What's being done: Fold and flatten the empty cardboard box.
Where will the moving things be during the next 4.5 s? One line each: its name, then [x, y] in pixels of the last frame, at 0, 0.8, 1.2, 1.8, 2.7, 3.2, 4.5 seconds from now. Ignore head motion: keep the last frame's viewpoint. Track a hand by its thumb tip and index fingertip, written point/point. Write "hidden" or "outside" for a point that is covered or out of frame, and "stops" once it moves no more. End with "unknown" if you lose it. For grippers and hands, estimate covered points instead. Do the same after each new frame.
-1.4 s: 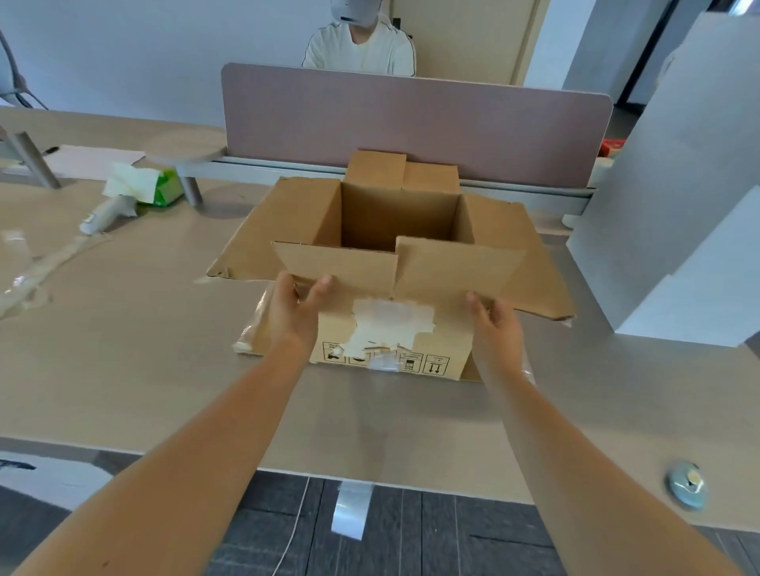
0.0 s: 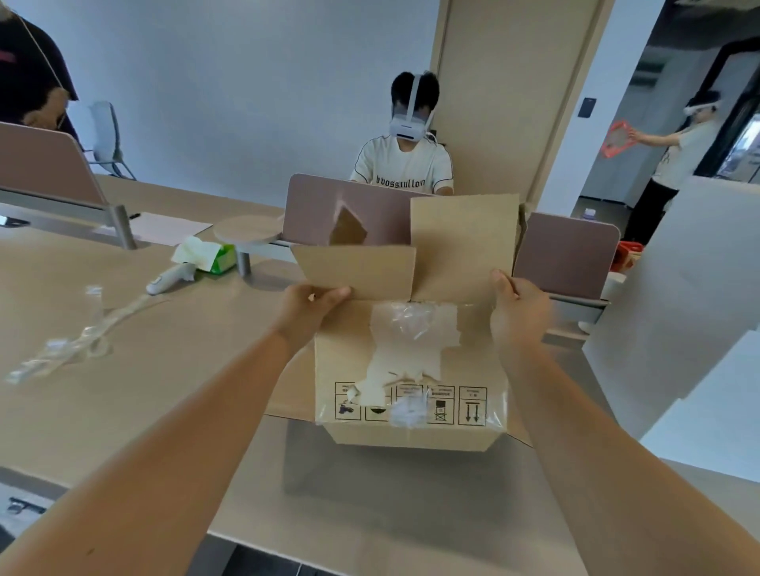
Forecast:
brown cardboard box: [410, 333] [369, 267] [351, 335] [346, 331] [267, 396] [256, 416] [262, 414]
left hand: [346, 285]/[345, 277] [263, 246]/[274, 261] [238, 308]/[239, 316] [213, 304]/[212, 314] [153, 410]/[19, 417] [198, 391]/[165, 360] [207, 370]/[164, 367]
right hand: [497, 268]/[487, 278] [386, 157]/[415, 128] [330, 280]/[346, 242] [318, 299]/[347, 256] [253, 372]/[270, 356] [263, 379]/[279, 353] [326, 382]/[372, 386]

